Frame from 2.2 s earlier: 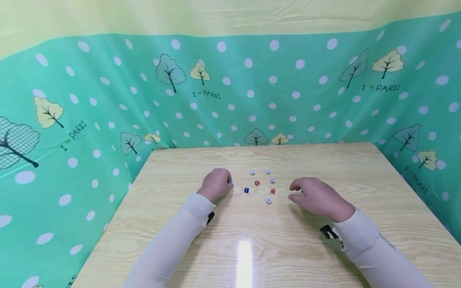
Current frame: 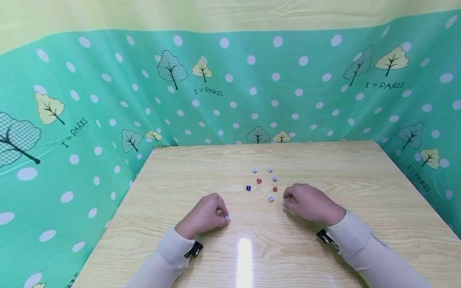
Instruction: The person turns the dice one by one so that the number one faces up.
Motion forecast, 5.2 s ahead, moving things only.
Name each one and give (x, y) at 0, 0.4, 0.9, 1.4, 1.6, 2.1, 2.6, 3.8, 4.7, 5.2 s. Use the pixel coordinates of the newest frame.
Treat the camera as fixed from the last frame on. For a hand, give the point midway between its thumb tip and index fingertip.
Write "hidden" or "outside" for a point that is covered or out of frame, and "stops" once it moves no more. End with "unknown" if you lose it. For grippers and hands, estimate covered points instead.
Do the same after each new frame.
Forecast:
white die: (271, 199) (271, 199) (271, 199) (270, 198) (271, 199) (272, 201) (279, 205) (293, 228) stops
right hand: (282, 203) (277, 203) (271, 201) (269, 203) (268, 203) (269, 204) (277, 209) (292, 232) stops

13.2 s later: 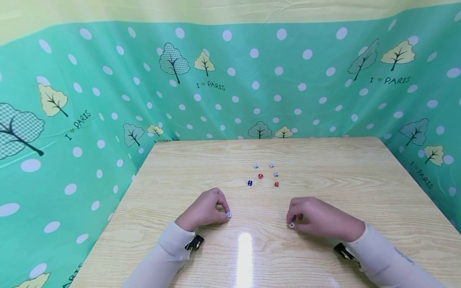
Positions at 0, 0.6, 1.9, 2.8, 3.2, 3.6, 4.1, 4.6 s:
white die: (292, 226) (294, 227) (295, 228) (297, 230) (303, 225) (313, 216) (331, 210) (341, 206)
right hand: (289, 229) (293, 230) (295, 232) (295, 235) (300, 230) (311, 222) (327, 214) (339, 212)

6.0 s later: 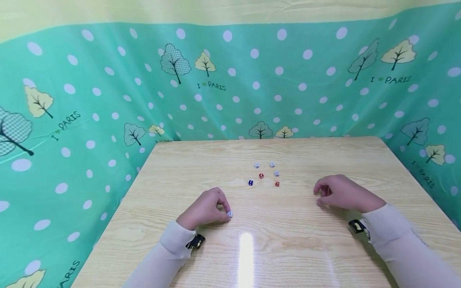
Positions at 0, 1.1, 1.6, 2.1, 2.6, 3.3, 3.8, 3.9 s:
red die: (277, 184) (277, 184) (282, 192) (288, 214) (293, 228) stops
right hand: (315, 200) (276, 189) (281, 197) (288, 217) (292, 232) stops

